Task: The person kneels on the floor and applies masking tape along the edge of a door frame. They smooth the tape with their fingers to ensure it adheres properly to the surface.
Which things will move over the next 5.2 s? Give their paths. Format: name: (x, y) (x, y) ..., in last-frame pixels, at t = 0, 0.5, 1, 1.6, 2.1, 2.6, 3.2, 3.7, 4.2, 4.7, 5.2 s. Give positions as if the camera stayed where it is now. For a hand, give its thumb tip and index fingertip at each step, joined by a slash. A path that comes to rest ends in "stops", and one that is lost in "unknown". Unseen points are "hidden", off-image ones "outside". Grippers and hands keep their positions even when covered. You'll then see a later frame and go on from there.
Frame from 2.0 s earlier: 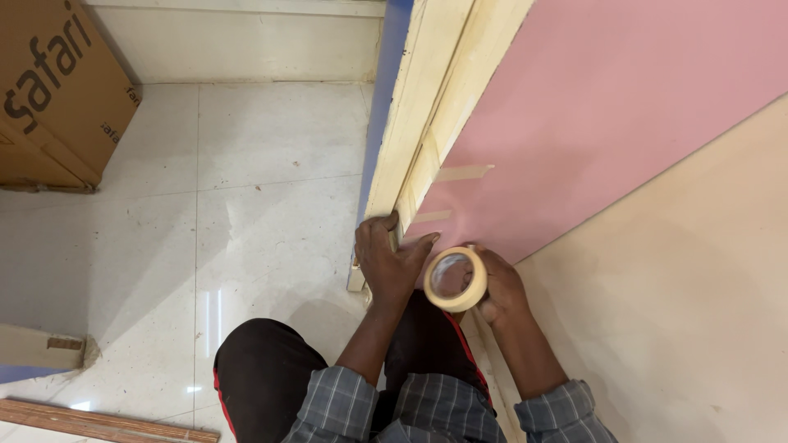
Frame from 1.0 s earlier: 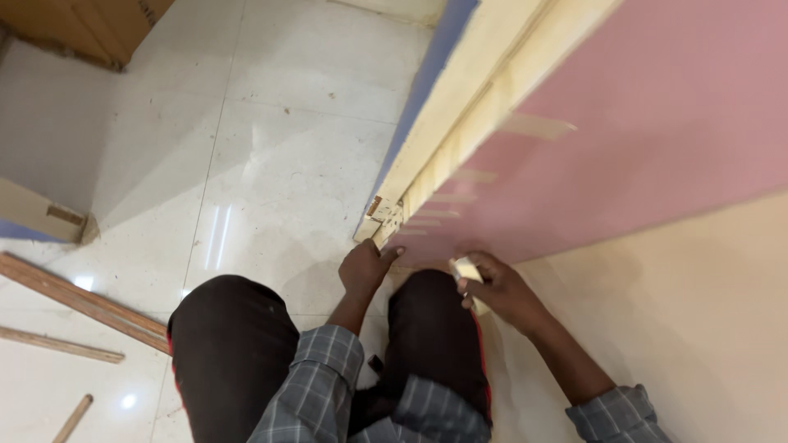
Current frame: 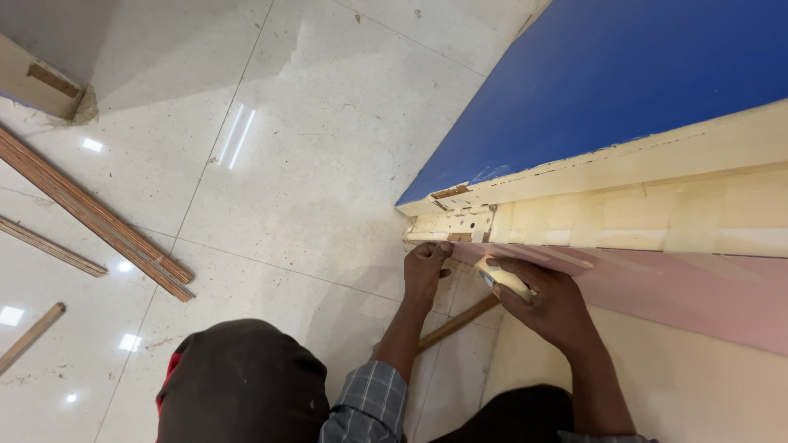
roll of cream masking tape: (507, 282) (461, 284) (441, 293) (444, 297) (435, 281) (422, 275) (417, 289) (411, 265) (417, 263) stops
left hand: (446, 243)/(448, 257) (413, 241)/(418, 245) (421, 257)/(416, 241) (414, 257)/(409, 243) (434, 270)/(430, 260) (422, 261)/(418, 260) (416, 227)/(417, 219) (422, 218)/(419, 213) (429, 217)/(425, 217) stops
right hand: (495, 289)/(492, 260) (449, 289)/(450, 267) (436, 294)/(433, 277) (438, 296)/(434, 279) (426, 291)/(435, 258) (416, 289)/(433, 242) (407, 271)/(418, 263) (402, 257)/(416, 247) (410, 257)/(425, 245) stops

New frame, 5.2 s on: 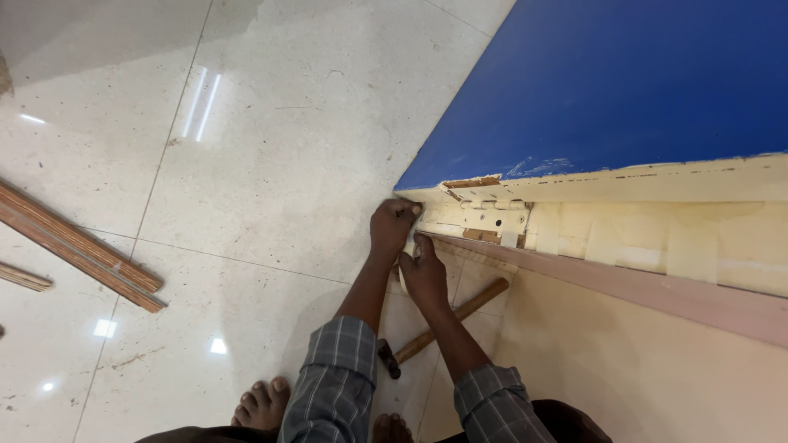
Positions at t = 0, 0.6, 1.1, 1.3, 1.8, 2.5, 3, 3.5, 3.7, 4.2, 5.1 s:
roll of cream masking tape: (410, 261) (406, 265) (412, 261) (416, 262) (455, 260) (449, 261) (443, 264) (442, 284) (428, 285) (413, 283) (417, 273)
left hand: (418, 209)/(414, 207) (400, 235)/(423, 204) (408, 229)/(422, 207) (409, 230)/(425, 205) (409, 232)/(425, 203) (426, 242)/(422, 210) (432, 244)/(423, 213) (441, 244)/(419, 207) (436, 251)/(417, 213) (409, 272)/(410, 266) (417, 211)/(417, 211)
right hand: (402, 255)/(414, 236) (402, 254)/(416, 234) (408, 248)/(415, 239) (410, 243)/(416, 244) (424, 249)/(432, 250) (435, 246)/(440, 246) (441, 250)/(439, 247) (463, 260)/(456, 257) (448, 263)/(445, 260) (405, 288)/(419, 257) (388, 281)/(415, 250)

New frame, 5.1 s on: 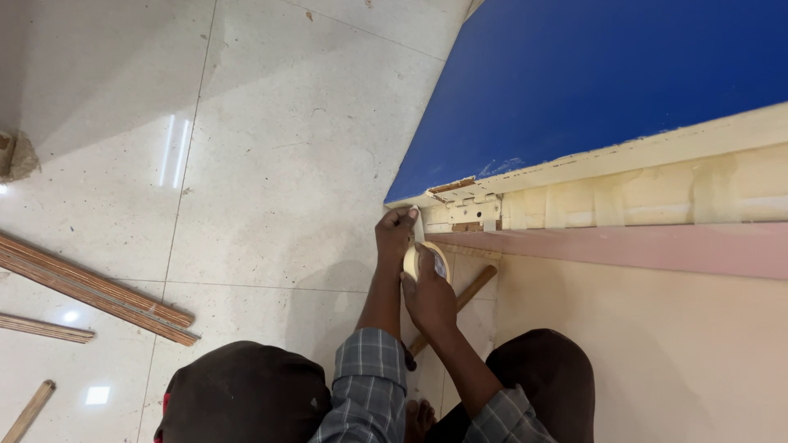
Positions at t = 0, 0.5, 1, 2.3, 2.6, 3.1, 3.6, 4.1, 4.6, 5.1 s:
roll of cream masking tape: (426, 265) (429, 258) (433, 258) (426, 265) (430, 282) (430, 270) (427, 273) (464, 258) (474, 259) (446, 262)
left hand: (416, 211)/(416, 211) (421, 207)/(420, 205) (421, 209)/(416, 211) (412, 232)/(423, 211) (417, 242)/(423, 206) (413, 235)/(422, 208) (410, 235)/(421, 209) (425, 244)/(426, 207) (436, 242)/(422, 207) (441, 241)/(424, 208)
right hand: (403, 275)/(421, 244) (404, 268)/(420, 241) (411, 268)/(424, 241) (416, 261)/(434, 246) (421, 261)/(423, 250) (423, 255)/(423, 257) (417, 260)/(423, 261) (448, 247)/(451, 247) (448, 247)/(453, 246) (455, 247)/(449, 245)

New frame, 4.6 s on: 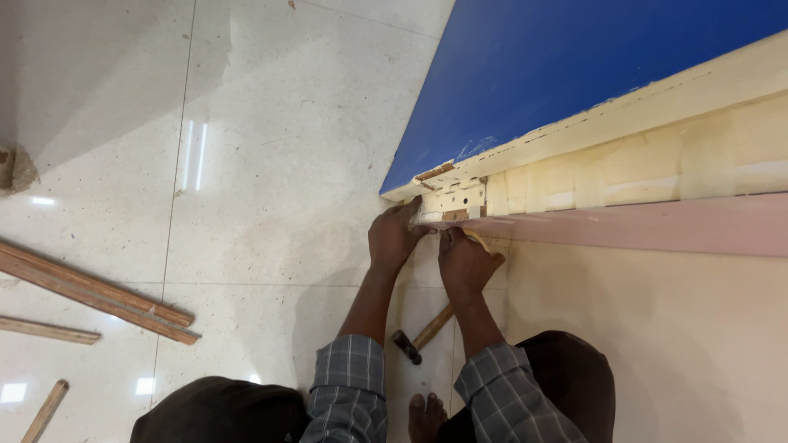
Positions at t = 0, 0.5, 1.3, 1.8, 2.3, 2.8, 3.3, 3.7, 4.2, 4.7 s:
roll of cream masking tape: (473, 246) (445, 250) (430, 287) (422, 297) (427, 293) (438, 271) (434, 265) (427, 262) (442, 256) (441, 255)
left hand: (431, 231)/(416, 196) (437, 229)/(419, 197) (441, 236)/(418, 202) (413, 224)/(419, 205) (404, 217)/(401, 201) (438, 253)/(432, 252) (425, 203)/(423, 202) (422, 205)/(418, 200) (425, 200)/(422, 198) (426, 200)/(419, 200)
right hand: (446, 235)/(451, 234) (454, 235)/(448, 232) (435, 264)/(431, 259) (422, 281)/(425, 266) (424, 281)/(431, 262) (431, 275)/(453, 241) (423, 271)/(447, 242) (417, 266)/(440, 238) stops

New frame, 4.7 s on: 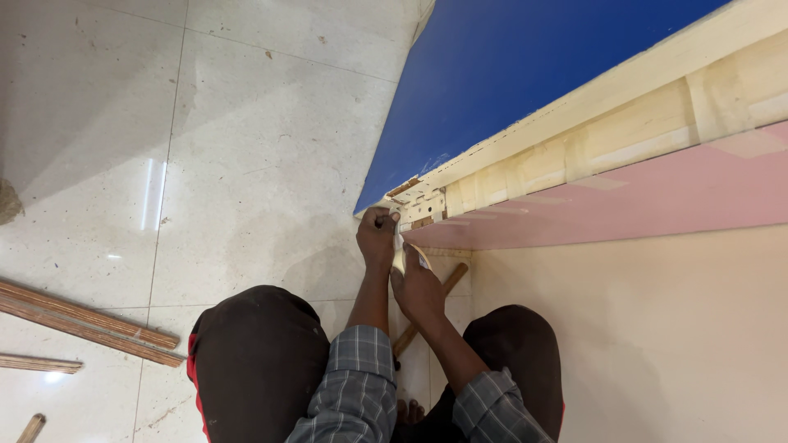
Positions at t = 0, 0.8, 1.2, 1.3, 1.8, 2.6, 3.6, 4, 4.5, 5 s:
roll of cream masking tape: (412, 262) (417, 263) (409, 262) (410, 259) (408, 254) (451, 258) (430, 254) (431, 279) (422, 285) (423, 273)
left hand: (397, 213)/(390, 214) (388, 234)/(401, 208) (395, 241)/(400, 213) (402, 241)/(401, 211) (396, 239)/(399, 211) (400, 241)/(399, 211) (419, 239)/(399, 212) (422, 240)/(397, 214) (434, 241)/(397, 216) (424, 250)/(418, 245)
right hand: (393, 270)/(409, 243) (393, 273)/(410, 243) (400, 259)/(418, 237) (399, 260)/(417, 238) (397, 248)/(405, 246) (422, 249)/(428, 252) (430, 245)/(428, 243) (450, 255)/(442, 253) (430, 266)/(429, 263) (417, 274)/(426, 241)

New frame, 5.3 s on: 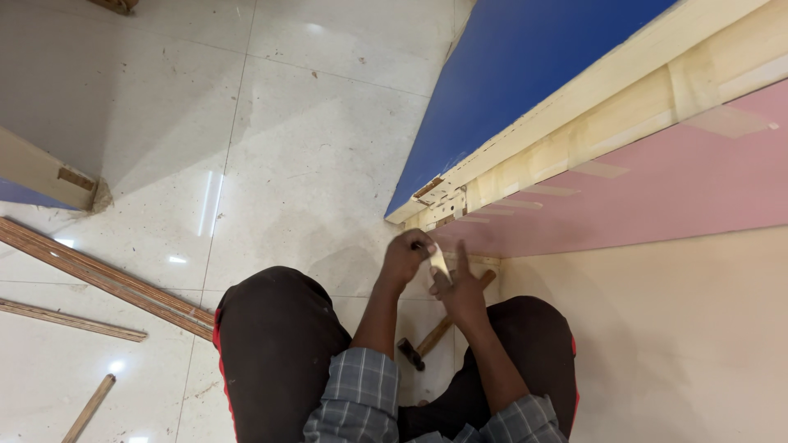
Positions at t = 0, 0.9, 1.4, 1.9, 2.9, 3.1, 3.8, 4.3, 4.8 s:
roll of cream masking tape: (442, 281) (433, 277) (435, 276) (439, 264) (487, 271) (496, 260) (464, 263) (472, 277) (481, 286)
left hand: (433, 249)/(431, 248) (427, 221)/(425, 221) (429, 220)/(417, 230) (432, 243)/(432, 217) (435, 245)/(433, 217) (442, 247)/(435, 215) (455, 235)/(435, 216) (464, 241)/(432, 221) (460, 257)/(425, 230)
right hand: (433, 273)/(460, 245) (421, 279)/(443, 250) (422, 278)/(439, 249) (430, 261)/(444, 249) (457, 254)/(464, 257) (466, 248)/(471, 252) (462, 245)/(461, 241) (489, 255)/(483, 253) (477, 282)/(478, 259)

